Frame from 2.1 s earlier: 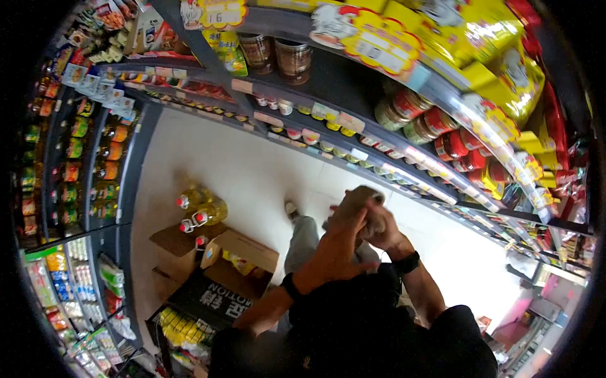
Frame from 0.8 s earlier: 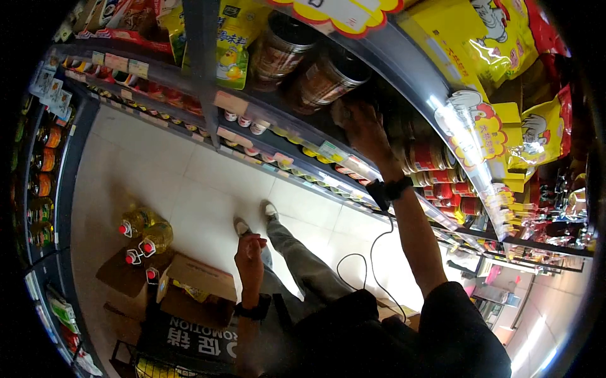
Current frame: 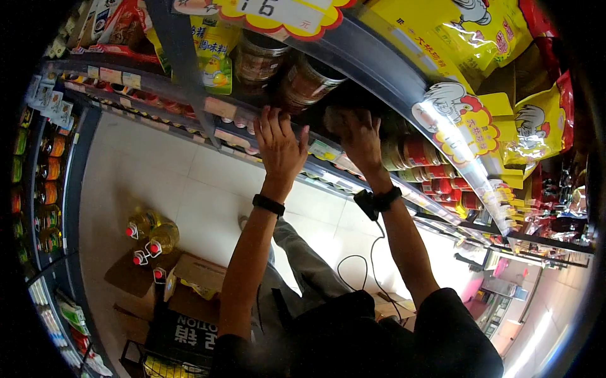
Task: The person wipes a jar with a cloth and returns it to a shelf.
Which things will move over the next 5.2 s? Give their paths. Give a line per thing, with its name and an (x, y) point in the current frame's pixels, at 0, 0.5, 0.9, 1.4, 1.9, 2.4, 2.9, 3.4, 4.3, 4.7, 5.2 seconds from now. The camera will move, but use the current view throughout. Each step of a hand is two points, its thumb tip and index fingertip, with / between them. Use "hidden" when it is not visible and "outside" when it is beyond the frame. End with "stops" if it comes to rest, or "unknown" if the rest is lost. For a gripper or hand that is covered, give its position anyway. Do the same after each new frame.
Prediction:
gray-brown cleaning cloth: (338, 120) (329, 123) (322, 126) (348, 97) (309, 227) (200, 298) (303, 295) (357, 292) (353, 300) (281, 258) (279, 247)
left hand: (306, 123)/(285, 107) (306, 124)/(286, 109) (306, 124)/(287, 111) (304, 128)/(284, 113) (293, 209)/(296, 190) (181, 295)/(185, 285) (294, 292)/(292, 283) (359, 278)/(356, 273) (341, 295)/(351, 286) (265, 255)/(275, 248) (271, 235)/(281, 235)
right hand: (341, 124)/(345, 106) (335, 70)/(333, 56) (330, 125)/(321, 112) (339, 99)/(355, 77) (296, 257)/(299, 225) unknown

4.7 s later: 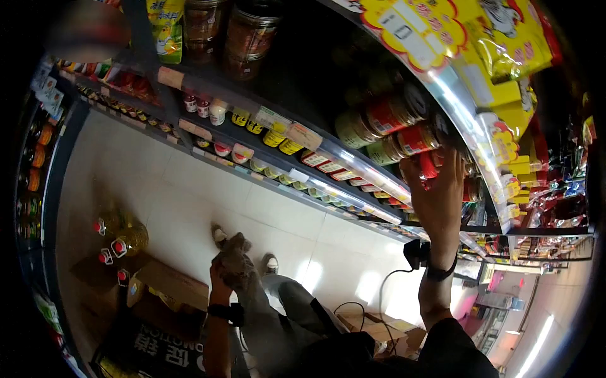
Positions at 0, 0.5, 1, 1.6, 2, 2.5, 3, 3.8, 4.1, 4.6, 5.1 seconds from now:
gray-brown cleaning cloth: (235, 260) (240, 251) (248, 251) (246, 252) (242, 251) (244, 253) (244, 263) (256, 260) (254, 258) (256, 254) (259, 254)
red-label jar with gold lid: (393, 110) (389, 111) (371, 92) (289, 57) (291, 47) (286, 41) (282, 37) stops
red-label jar with gold lid: (421, 137) (421, 137) (421, 137) (421, 137) (421, 137) (421, 137) (421, 137) (386, 114) (316, 74) (318, 68) (317, 63)
left hand: (216, 254)/(229, 248) (231, 237)/(243, 239) (236, 243)/(245, 244) (235, 246)/(248, 249) (232, 243)/(247, 249) (233, 245)/(248, 253) (243, 249)/(254, 255) (247, 252)/(258, 252) (243, 248)/(261, 248) (249, 242)/(263, 241) (252, 241)/(267, 239)
right hand: (409, 163)/(440, 131) (395, 97)/(403, 95) (375, 86)/(394, 73) (284, 43)/(297, 37) (275, 62)/(301, 31) (278, 62)/(300, 43) (433, 144)/(452, 133) (381, 117)/(419, 92) (313, 60)/(327, 52) (305, 64)/(324, 54) (315, 58)/(330, 38)

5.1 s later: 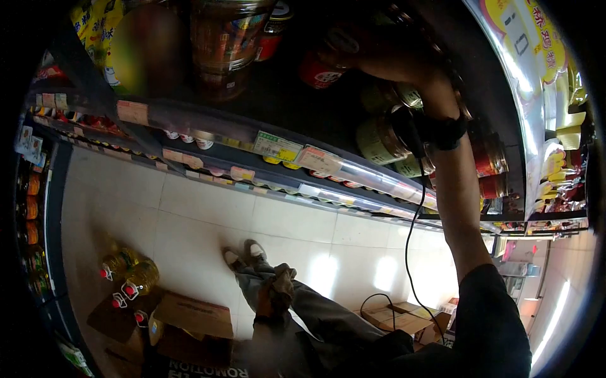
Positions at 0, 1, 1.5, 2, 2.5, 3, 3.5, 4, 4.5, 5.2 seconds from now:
red-label jar with gold lid: (273, 34) (274, 35) (281, 38) (277, 42) (278, 38) (281, 37) (286, 33) stops
red-label jar with gold lid: (327, 61) (331, 54) (331, 54) (331, 54) (331, 54) (331, 54) (331, 52) (337, 38) stops
left hand: (270, 274)/(286, 267) (278, 277)/(293, 271) (284, 277)/(297, 271) (283, 279)/(297, 272) (283, 279)/(295, 273) (283, 281)/(295, 274) (282, 283)/(295, 277) (286, 279)/(297, 276) (278, 279)/(288, 280) (275, 280)/(286, 281)
right hand: (325, 55)/(337, 26) (278, 22)/(260, 13) (271, 24)/outside (273, 27)/(256, 3) (268, 23)/(255, 4) (271, 22)/(254, 1) (323, 14)/outside (354, 131)/(374, 69) (491, 175)/(510, 161) (489, 160)/(493, 147)

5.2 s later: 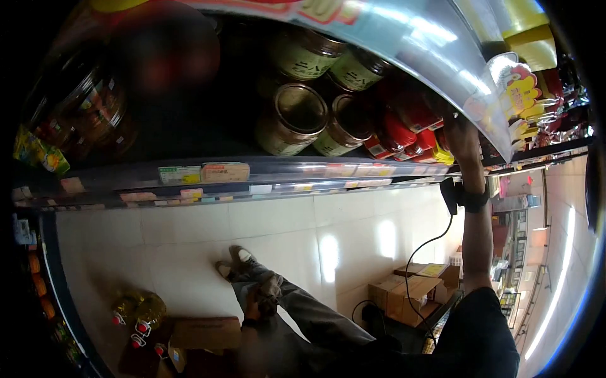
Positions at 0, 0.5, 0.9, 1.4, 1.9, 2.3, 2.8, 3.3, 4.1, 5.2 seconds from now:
gray-brown cleaning cloth: (269, 293) (267, 291) (263, 291) (260, 294) (258, 291) (258, 287) (258, 287) (251, 291) (255, 288) (248, 288)
red-label jar with gold lid: (421, 107) (393, 104) (242, 110) (167, 124) (156, 115) (142, 114) (136, 112) hidden hidden (145, 96)
red-label jar with gold lid: (429, 116) (429, 116) (429, 116) (429, 116) (429, 116) (429, 116) (429, 116) (420, 116) (410, 122) (169, 115)
left hand: (256, 284)/(268, 281) (253, 283)/(263, 281) (249, 283)/(263, 278) (244, 288)/(258, 278) (244, 286)/(255, 277) (243, 284)/(255, 275) (242, 283)/(255, 275) (236, 277)/(243, 266) (243, 279)/(257, 276) (235, 285)/(247, 275)
right hand: (440, 108)/(441, 92) (427, 103)/(441, 75) (295, 86)/(316, 22) (172, 110)/(172, 62) (156, 108)/(175, 71) (153, 95)/(147, 63) (139, 110)/(134, 70) (406, 110)/(413, 81) (430, 119)/(454, 100) (202, 111)/(174, 66)

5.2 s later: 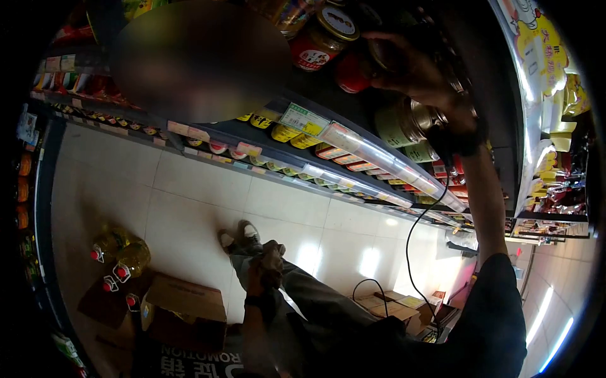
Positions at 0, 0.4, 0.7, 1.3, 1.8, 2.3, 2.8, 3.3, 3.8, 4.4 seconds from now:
gray-brown cleaning cloth: (271, 261) (273, 261) (273, 262) (275, 261) (290, 259) (288, 261) (282, 262) (280, 260) (281, 259) (279, 264)
red-label jar with gold lid: (363, 68) (363, 67) (363, 66) (391, 56) stops
red-label jar with gold lid: hidden hidden hidden hidden (488, 178) (491, 176) (479, 150) (406, 98) (384, 101) (379, 102)
left hand: (260, 254)/(273, 248) (262, 254)/(276, 247) (260, 255)/(273, 249) (266, 256)/(275, 249) (281, 247)/(294, 241) (278, 250)/(288, 255) (269, 254)/(280, 257) (267, 255)/(280, 253) (267, 252)/(280, 251) (262, 257)/(274, 255)
right hand: (371, 81)/(366, 34) (365, 65)/(376, 39) (367, 67)/(373, 36) (414, 100)/(426, 60) (495, 173)/(507, 167) (493, 174)/(497, 173) (461, 165)/(506, 149) (405, 120)/(428, 62) (389, 117)/(397, 66) (386, 109)/(405, 75)

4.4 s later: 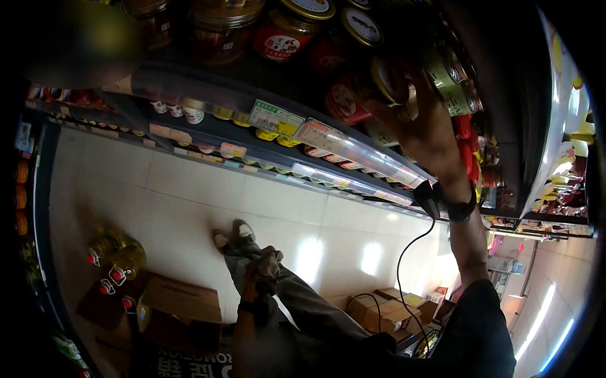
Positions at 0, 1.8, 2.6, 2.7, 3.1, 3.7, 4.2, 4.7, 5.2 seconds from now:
gray-brown cleaning cloth: (270, 267) (442, 274) (476, 271) (473, 268) (482, 252) (516, 313) (529, 322) (517, 296) (544, 314)
red-label jar with gold lid: (363, 93) (427, 111) stops
green-label sauce jar: (383, 132) (383, 132) (410, 125) (413, 124) (504, 233) (514, 329) (529, 305) (523, 280) (521, 325)
left hand: (252, 261)/(265, 258) (469, 255)/(472, 236) (424, 140)/(425, 98) (425, 141)/(426, 101) (519, 249)/(526, 196) (514, 337)/(537, 332) (535, 321)/(545, 278) (534, 314)/(534, 258) (513, 339)/(554, 302)
right hand: (372, 101)/(394, 58) (457, 261)/(447, 256) (488, 262)/(483, 252) (486, 259)/(479, 251) (496, 245)/(481, 234) (534, 291)/(523, 292) (521, 334)/(544, 294) (528, 288)/(518, 275) (543, 320)/(554, 293)

